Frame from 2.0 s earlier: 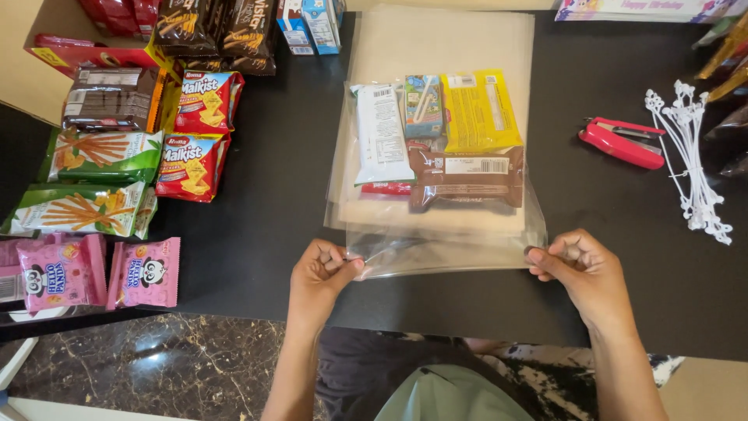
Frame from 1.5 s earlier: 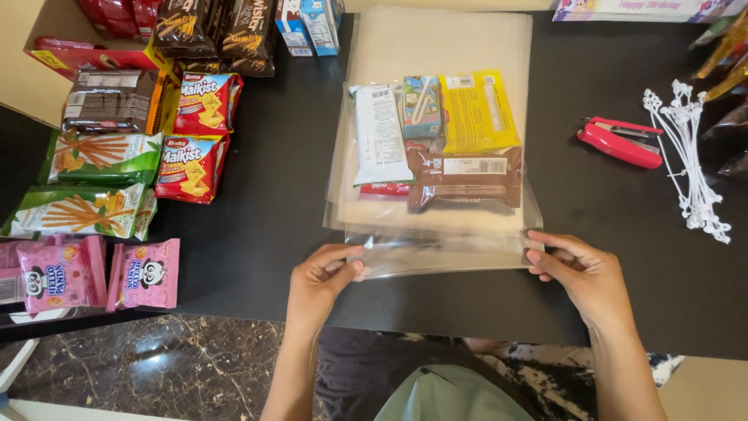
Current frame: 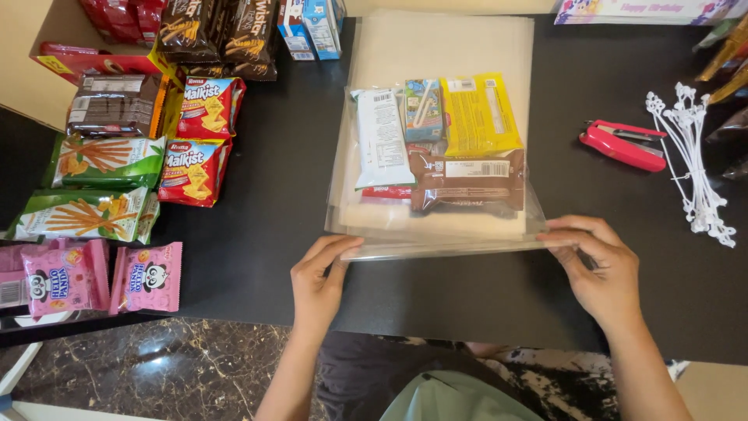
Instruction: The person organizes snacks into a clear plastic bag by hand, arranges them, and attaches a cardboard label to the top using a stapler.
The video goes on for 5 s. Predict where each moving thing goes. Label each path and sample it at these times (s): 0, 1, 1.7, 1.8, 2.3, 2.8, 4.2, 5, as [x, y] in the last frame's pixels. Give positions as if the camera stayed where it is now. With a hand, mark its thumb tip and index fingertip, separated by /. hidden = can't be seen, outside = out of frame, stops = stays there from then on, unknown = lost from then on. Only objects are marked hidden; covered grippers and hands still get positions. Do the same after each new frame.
left hand: [351, 251]/[363, 242] [353, 235]/[349, 229] [351, 233]/[346, 233] [352, 233]/[346, 232] [353, 233]/[345, 231] [349, 240]/[346, 238] [342, 242]/[351, 221] [435, 236]/[445, 207]
right hand: [554, 239]/[542, 240] [542, 227]/[542, 221] [538, 215]/[542, 220] [538, 216]/[543, 218] [538, 215]/[547, 216] [538, 215]/[542, 218] [529, 226]/[525, 217] [528, 225]/[523, 215]

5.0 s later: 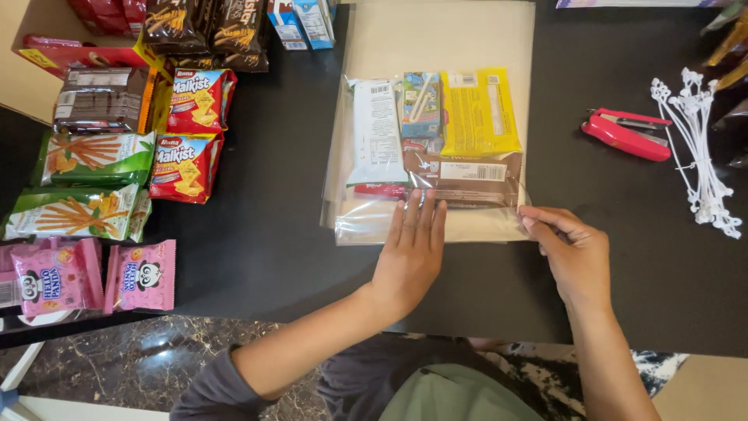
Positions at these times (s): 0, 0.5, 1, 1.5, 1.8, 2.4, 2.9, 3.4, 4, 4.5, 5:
clear plastic bag of snacks: [432, 156] [433, 155] [433, 155] [434, 155] [433, 156] [433, 149] [426, 149] [444, 87] [455, 118] [457, 120] [455, 124]
left hand: [434, 232]/[444, 203] [430, 233]/[442, 203] [436, 233]/[445, 203] [436, 231]/[444, 203] [433, 226]/[441, 203] [425, 207]/[432, 205] [419, 94]/[435, 101] outside/[456, 1] [452, 29]/[473, 48] [375, 71]/[361, 54] [359, 53]/[364, 46]
right hand: [529, 220]/[524, 210] [530, 221]/[521, 208] [452, 241]/[449, 222] [458, 228]/[451, 213] [456, 217]/[451, 212] [466, 205]/[457, 198] [499, 99]/[502, 96] outside [551, 61]/[542, 36] [553, 63]/[546, 42] [553, 71]/[552, 39]

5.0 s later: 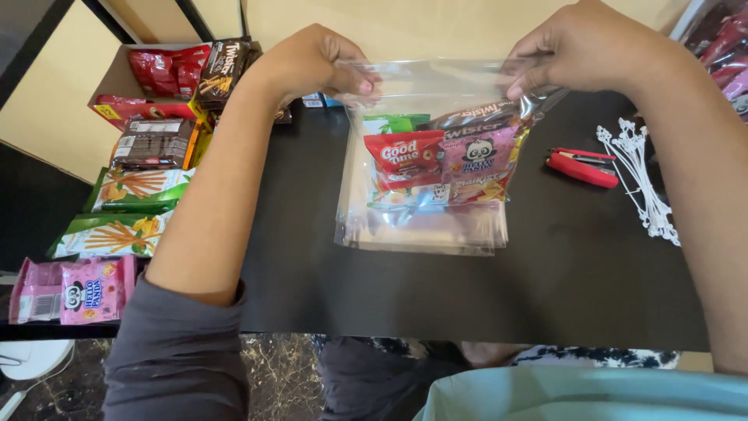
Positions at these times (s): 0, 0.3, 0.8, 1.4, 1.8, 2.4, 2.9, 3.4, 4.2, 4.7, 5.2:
red stapler: [582, 166] [582, 166] [582, 166] [582, 166] [582, 166] [582, 166] [582, 166] [582, 166] [582, 166] [579, 156] [683, 64]
left hand: [372, 89]/[374, 85] [370, 93]/[374, 85] [402, 108]/[401, 89] [452, 100]/[458, 98] [450, 97]/[456, 99] [451, 95]/[452, 99] [451, 96]/[455, 99] [454, 99]/[458, 98] [447, 106]/[454, 96] stops
right hand: [509, 101]/[507, 82] [510, 103]/[504, 88] [508, 106]/[503, 95] [524, 115]/[501, 87] [539, 116]/[530, 90] [535, 117]/[521, 84] [540, 112]/[521, 75] [507, 106]/[485, 78] [622, 32]/[603, 42] [547, 164]/[570, 143] [742, 1]/[684, 37]

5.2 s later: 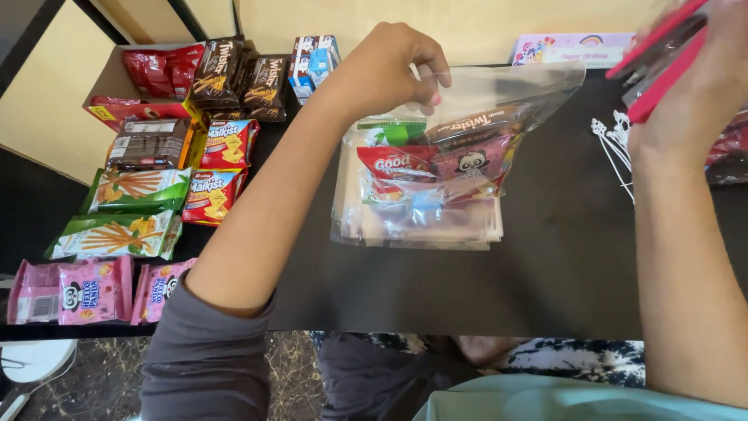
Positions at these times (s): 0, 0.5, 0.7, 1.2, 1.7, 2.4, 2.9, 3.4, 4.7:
red stapler: [666, 58] [495, 35] [471, 37] [455, 41] [451, 42] [467, 30] [602, 51] [617, 59] [637, 53]
left hand: [433, 100]/[441, 91] [425, 100]/[429, 74] [426, 104]/[427, 74] [423, 105]/[427, 75] [421, 104]/[428, 75] [425, 104]/[427, 74] [422, 103]/[431, 78] [432, 103]/[437, 80] [426, 109]/[441, 96]
right hand: outside/[666, 32] outside/[489, 5] [470, 1]/[473, 16] [475, 1]/[469, 9] outside/[471, 18] outside/[469, 24] [542, 76]/[568, 11] [556, 85]/[586, 57] [597, 41]/[607, 31]

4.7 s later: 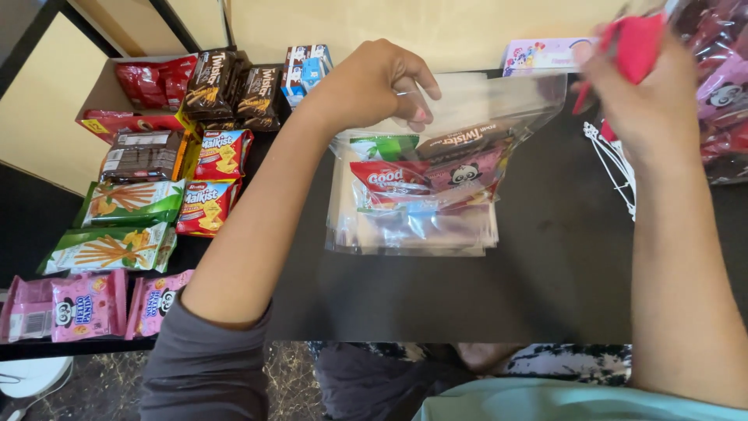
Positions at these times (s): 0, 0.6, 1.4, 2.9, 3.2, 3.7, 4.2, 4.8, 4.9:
clear plastic bag of snacks: [428, 158] [423, 156] [419, 160] [425, 158] [428, 157] [426, 157] [432, 150] [427, 127] [425, 127]
red stapler: [625, 58] [474, 33] [434, 50] [435, 45] [559, 40] [563, 177] [564, 198] stops
left hand: [418, 116]/[433, 104] [411, 113]/[420, 95] [405, 117]/[415, 88] [407, 114]/[412, 86] [415, 114]/[420, 87] [417, 114]/[438, 106] [423, 110]/[443, 105] [401, 107]/[418, 92] [391, 114]/[404, 103]
right hand: [586, 46]/[596, 36] outside/[466, 14] [460, 5]/[457, 43] [457, 6]/[448, 33] outside/[560, 3] [546, 178]/[575, 170] [546, 160]/[551, 135] [539, 94]/[538, 81] [536, 96]/[536, 88]

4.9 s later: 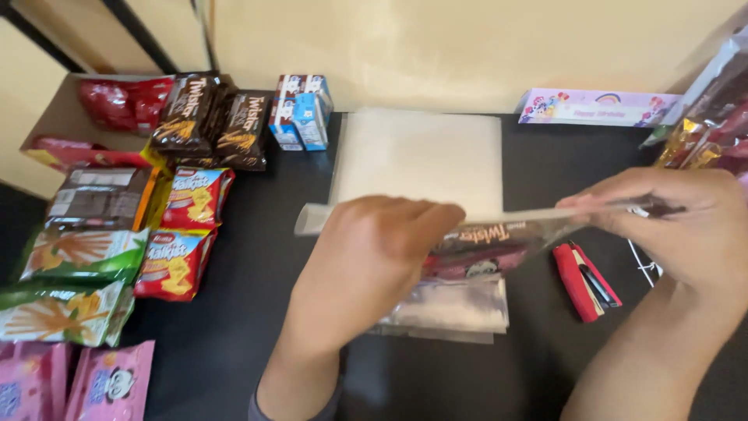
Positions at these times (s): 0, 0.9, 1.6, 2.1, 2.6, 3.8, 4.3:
clear plastic bag of snacks: [442, 248] [439, 253] [443, 217] [445, 218] [449, 211] stops
bunch of white plastic ties: [643, 257] [643, 257] [643, 257] [643, 257] [643, 257] [647, 232] [643, 209]
left hand: [402, 244]/[421, 246] [378, 244]/[377, 248] [351, 158]/[350, 153] [356, 154]/[356, 153] [380, 155]/[393, 144] stops
right hand: [579, 209]/[580, 200] [609, 237]/[578, 222] [576, 160]/[614, 129] [582, 162]/[622, 130] [574, 154]/[611, 123] [639, 197]/[642, 199] [704, 165]/[716, 158]

